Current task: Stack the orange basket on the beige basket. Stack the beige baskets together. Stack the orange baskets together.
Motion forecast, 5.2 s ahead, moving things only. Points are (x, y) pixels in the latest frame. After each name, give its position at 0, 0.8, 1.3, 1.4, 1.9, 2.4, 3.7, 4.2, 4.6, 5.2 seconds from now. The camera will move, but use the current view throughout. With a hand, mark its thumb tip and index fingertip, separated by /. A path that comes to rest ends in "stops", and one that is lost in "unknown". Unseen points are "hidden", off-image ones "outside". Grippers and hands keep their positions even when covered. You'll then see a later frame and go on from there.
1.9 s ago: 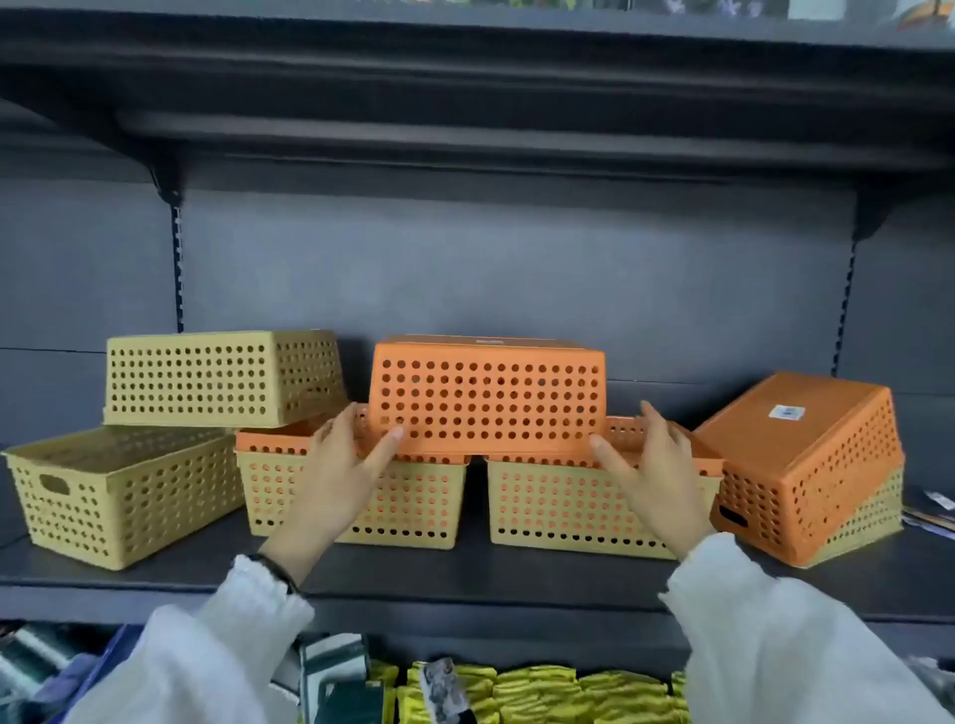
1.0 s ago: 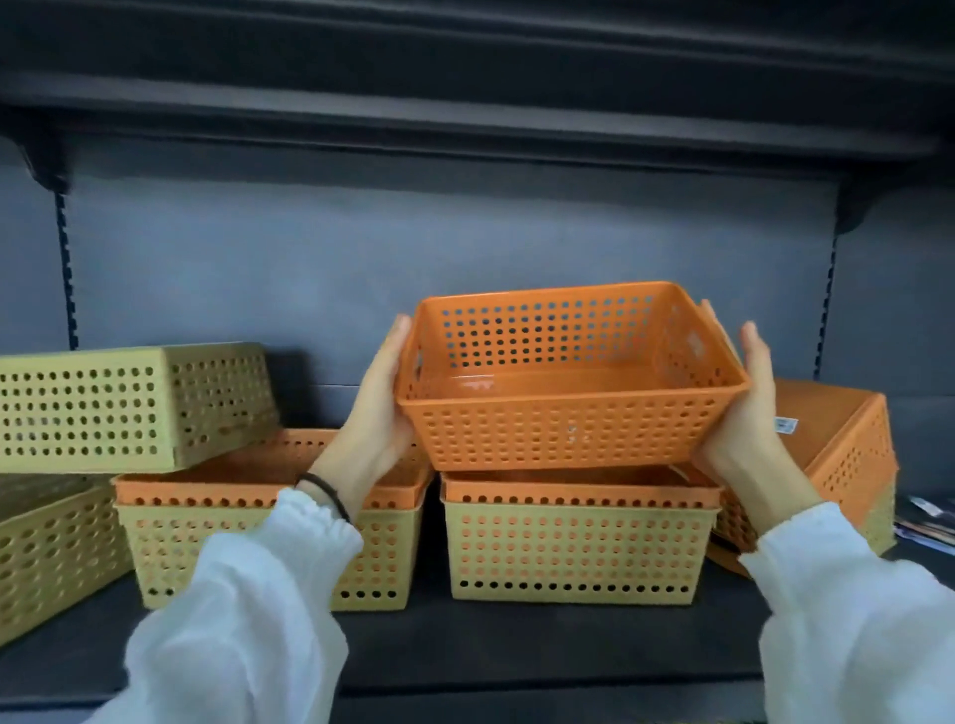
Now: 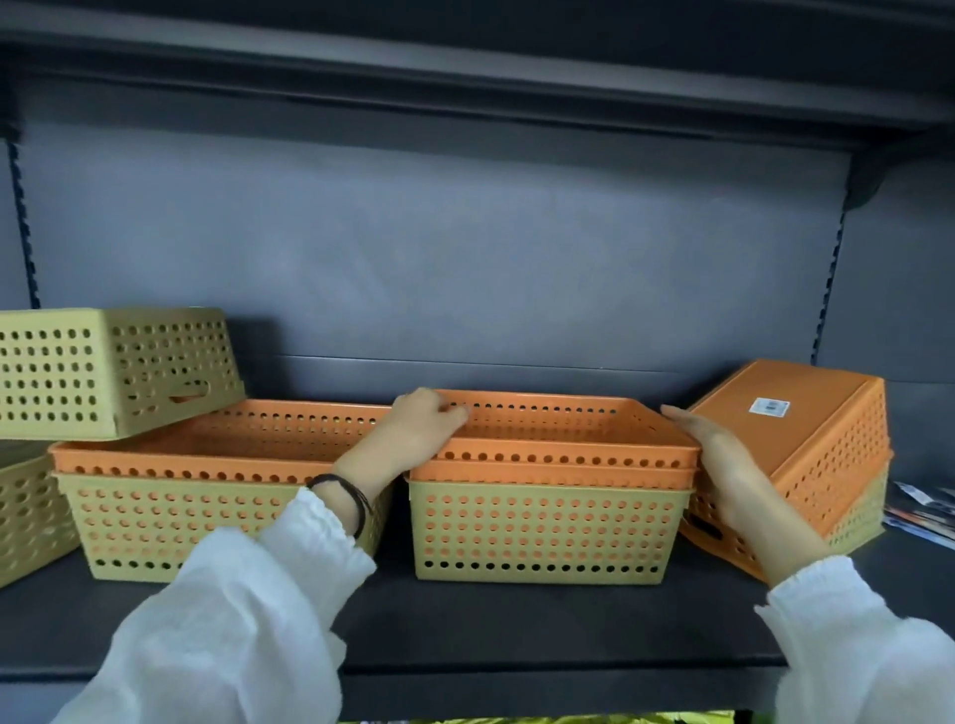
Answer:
orange perforated basket: (239, 445) (239, 445) (205, 439) (204, 437) (176, 444) (176, 444) (176, 444) (176, 444) (176, 444) (184, 427)
beige perforated basket: (116, 372) (69, 372) (89, 373) (92, 367) (57, 179) (96, 354) (85, 401) (86, 436) (86, 418) (86, 418)
beige perforated basket: (201, 522) (201, 522) (201, 522) (201, 522) (201, 522) (201, 522) (201, 522) (201, 522) (201, 522) (229, 530)
left hand: (470, 403)/(457, 426) (161, 415)/(138, 328) (110, 451)/(133, 308) (108, 439)/(128, 304) outside outside outside outside outside (147, 488)/(107, 419)
right hand: (673, 413)/(656, 410) (328, 471)/(320, 436) (321, 456)/(312, 445) (304, 459)/(299, 441) (158, 366)/(228, 304) (116, 302)/(101, 299) outside outside (14, 459)/(61, 428) (128, 417)/(205, 439)

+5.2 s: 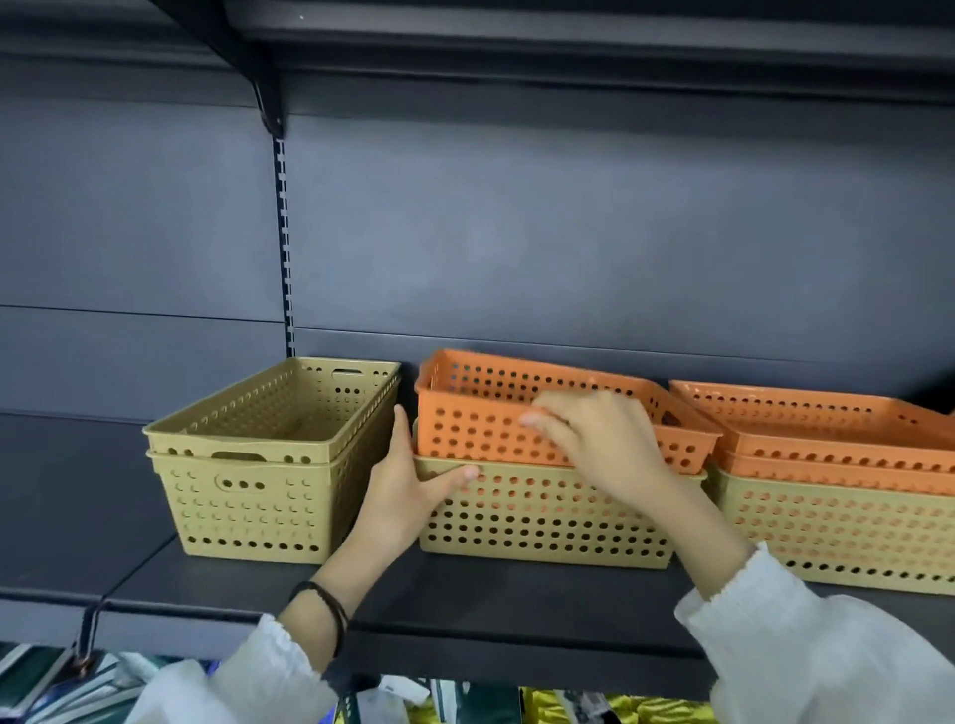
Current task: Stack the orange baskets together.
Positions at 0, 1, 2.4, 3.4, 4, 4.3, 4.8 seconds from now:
orange perforated basket: (552, 418) (871, 298) outside (931, 416) stops
orange perforated basket: outside outside outside outside outside outside (929, 319)
beige perforated basket: (549, 512) (599, 487) stops
left hand: (476, 469)/(411, 402) (723, 296)/(683, 277) (792, 407)/(730, 376) (813, 372)/(745, 336) (933, 230)/(912, 253) outside (699, 319)/(634, 325)
right hand: (516, 407)/(532, 426) (882, 295)/outside outside outside outside (919, 454)/outside outside

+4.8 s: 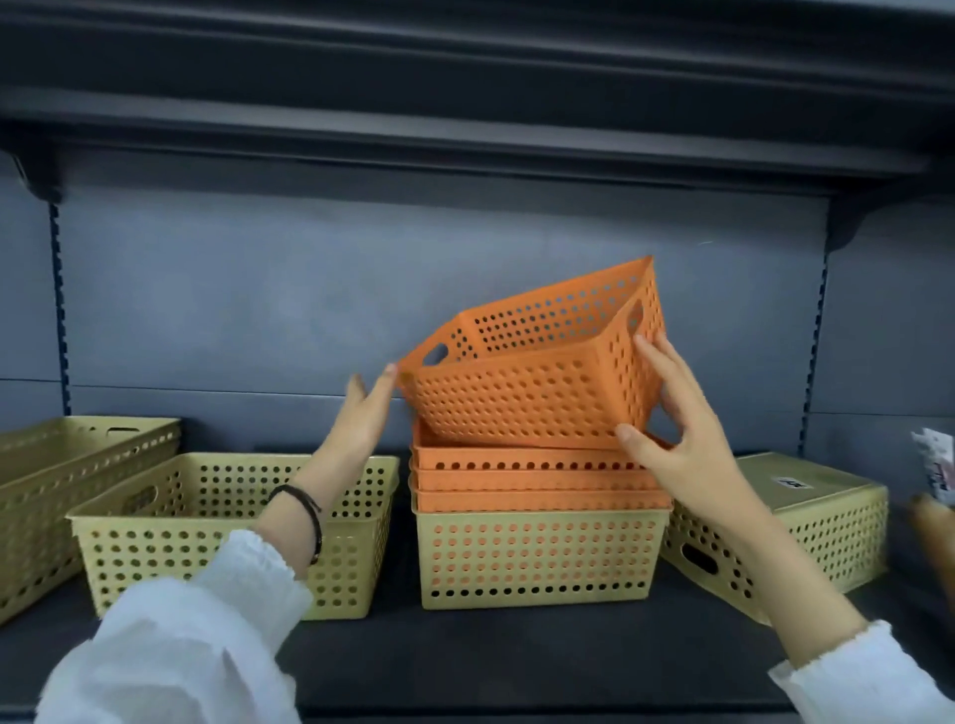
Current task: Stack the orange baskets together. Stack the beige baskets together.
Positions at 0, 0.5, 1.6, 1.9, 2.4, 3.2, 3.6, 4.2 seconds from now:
orange perforated basket: (534, 479) (534, 479) (544, 475) (538, 463) (543, 406) (595, 537) (636, 609) (623, 562)
orange perforated basket: (530, 457) (530, 457) (544, 455) (538, 443) (543, 383) (594, 497) (633, 573) (622, 534)
orange perforated basket: (537, 500) (537, 500) (544, 496) (538, 487) (544, 455) (592, 640) (637, 699) (627, 635)
orange perforated basket: (537, 363) (531, 369) (541, 421) (536, 407) (538, 339) (586, 419) (621, 498) (623, 478)
left hand: (394, 367)/(365, 374) (443, 371)/(419, 362) (478, 493)/(436, 415) (470, 480)/(428, 410) (471, 429)/(410, 342) (447, 603)/(356, 417) (517, 659)/(445, 496) (404, 487)/(397, 464)
right hand: (615, 423)/(637, 333) (652, 397)/(648, 358) (591, 496)/(643, 459) (591, 498)/(661, 429) (607, 446)/(681, 367) (728, 639)/(839, 489) (740, 698)/(877, 570) (650, 615)/(681, 497)

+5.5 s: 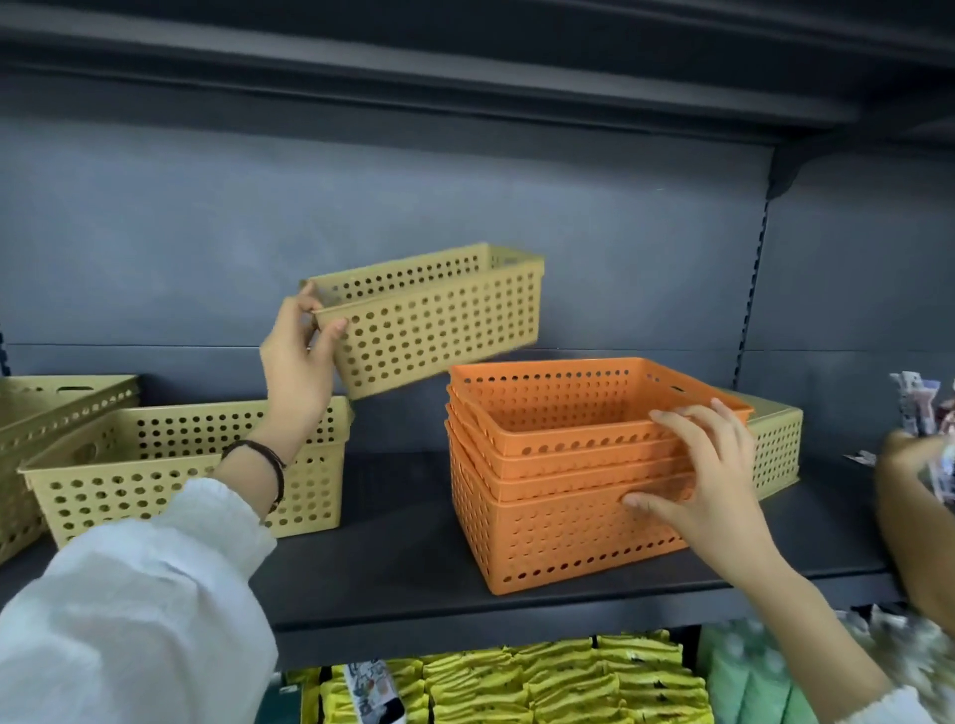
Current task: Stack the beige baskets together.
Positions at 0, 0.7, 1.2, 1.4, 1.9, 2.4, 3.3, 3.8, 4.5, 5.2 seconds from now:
orange perforated basket: (589, 478) (538, 436) stops
orange perforated basket: (589, 457) (535, 417) stops
orange perforated basket: (589, 527) (539, 478) stops
orange perforated basket: (594, 409) (537, 384) stops
beige perforated basket: (57, 406) (57, 406) (57, 406) (57, 406) (57, 406) (57, 406) (57, 406) (57, 406) (57, 406) (20, 482)
beige perforated basket: (22, 485) (22, 485) (22, 485) (22, 485) (22, 485) (22, 485) (22, 485) (22, 485) (22, 485) outside
beige perforated basket: (187, 470) (187, 470) (187, 470) (187, 470) (215, 482) (263, 501) (176, 490) outside outside outside
beige perforated basket: (430, 318) (396, 298) (229, 338) (194, 390) (225, 413) (272, 427) (207, 396) outside outside (11, 397)
left hand: (339, 319)/(330, 320) (259, 294)/(245, 286) (48, 309)/(44, 294) (24, 351)/(23, 332) (108, 449)/(79, 429) (135, 483)/(114, 434) (107, 407)/(24, 346) outside outside outside
right hand: (621, 501)/(650, 414) (515, 364)/(565, 304) (339, 356)/(372, 279) (306, 395)/(333, 334) (331, 423)/(345, 422) (316, 429)/(381, 393) (241, 417)/(312, 345) outside/(59, 241) outside (76, 375)/(66, 372)

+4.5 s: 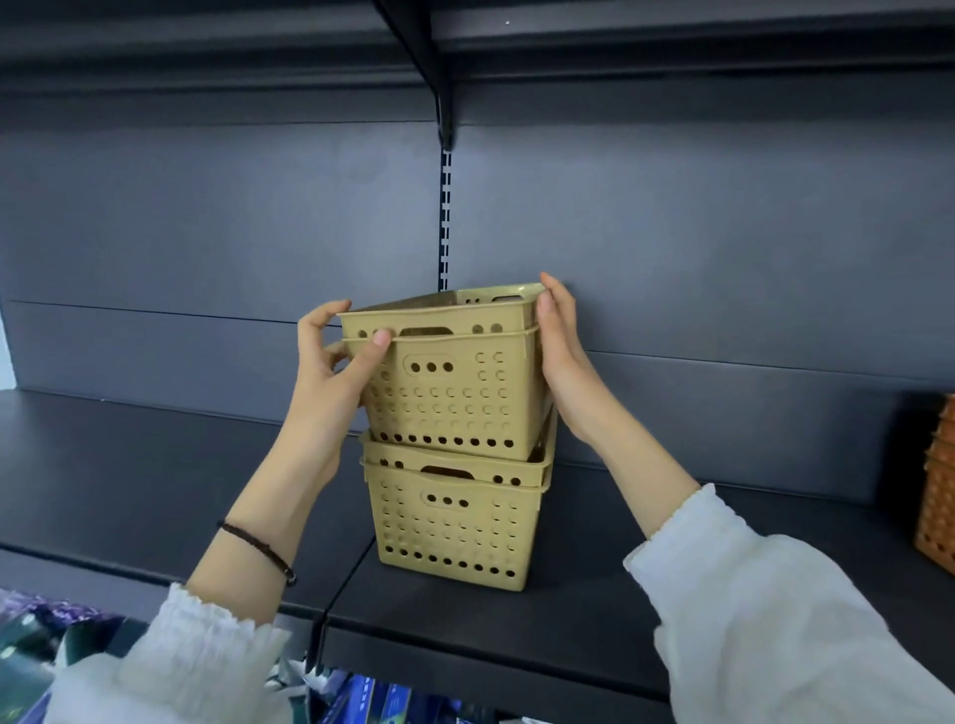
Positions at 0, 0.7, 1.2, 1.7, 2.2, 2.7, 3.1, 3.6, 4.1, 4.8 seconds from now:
beige perforated basket: (457, 467) (531, 480) (722, 499) stops
beige perforated basket: (455, 525) (526, 538) (706, 562) (714, 564) stops
beige perforated basket: (452, 394) (531, 456) (724, 475) stops
beige perforated basket: (448, 312) (533, 397) (716, 414) (727, 429) stops
left hand: (385, 330)/(356, 303) (498, 424)/(463, 411) (723, 455)/(665, 429) outside outside outside outside outside outside (935, 332)/(783, 138)
right hand: (541, 285)/(537, 270) (626, 386)/(600, 380) (817, 405)/(766, 406) outside outside outside outside outside outside (914, 285)/(907, 177)

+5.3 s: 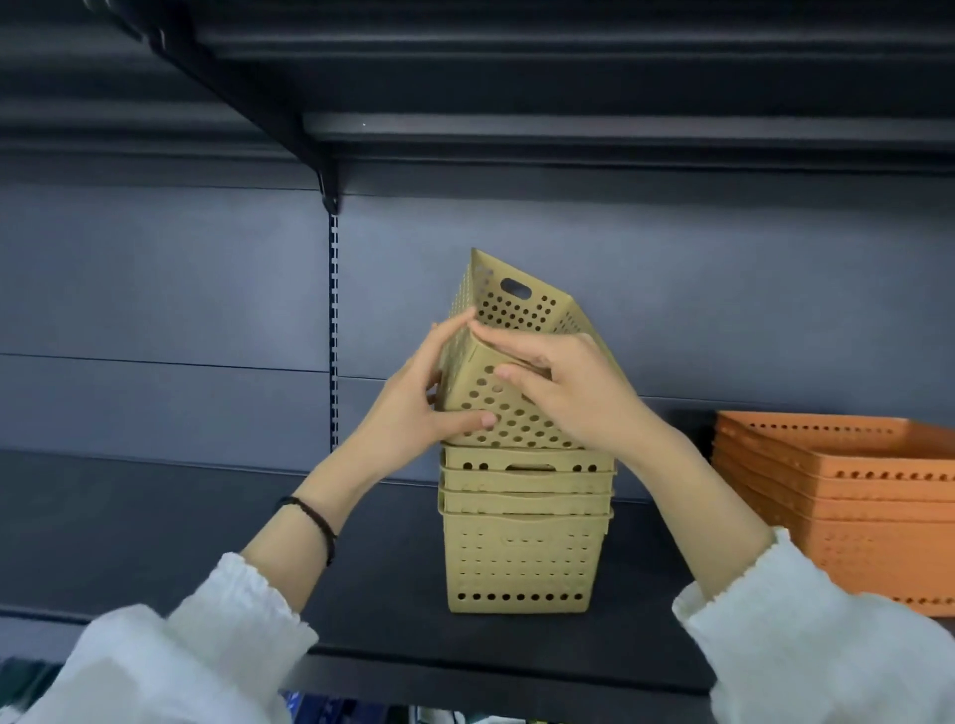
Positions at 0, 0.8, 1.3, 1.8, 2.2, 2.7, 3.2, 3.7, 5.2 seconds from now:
beige perforated basket: (525, 503) (525, 503) (533, 508) (557, 486) (573, 471) (583, 483) (552, 482) (294, 463) outside
beige perforated basket: (522, 560) (522, 560) (529, 566) (567, 568) (568, 526) (582, 539) (550, 549) (302, 542) outside
beige perforated basket: (525, 482) (525, 482) (533, 486) (557, 467) (573, 454) (583, 463) (551, 458) (293, 431) outside
beige perforated basket: (525, 460) (525, 460) (533, 465) (558, 449) (575, 439) (583, 445) (549, 435) (292, 396) outside
beige perforated basket: (530, 358) (540, 386) (530, 418) (579, 422) (585, 409) (616, 409) (624, 410) (260, 359) outside
left hand: (503, 424)/(485, 309) (490, 414)/(452, 331) (515, 457)/(494, 411) (612, 462)/(620, 420) (484, 445)/(412, 403) (516, 488)/(497, 476) (477, 506)/(467, 482) (83, 532)/(68, 473) outside
right hand: (497, 370)/(471, 319) (607, 355)/(621, 325) (615, 420)/(610, 398) (577, 508)/(649, 440) (673, 490)/(703, 436) (714, 480)/(738, 459) (696, 479)/(681, 444) (453, 430)/(450, 389) outside

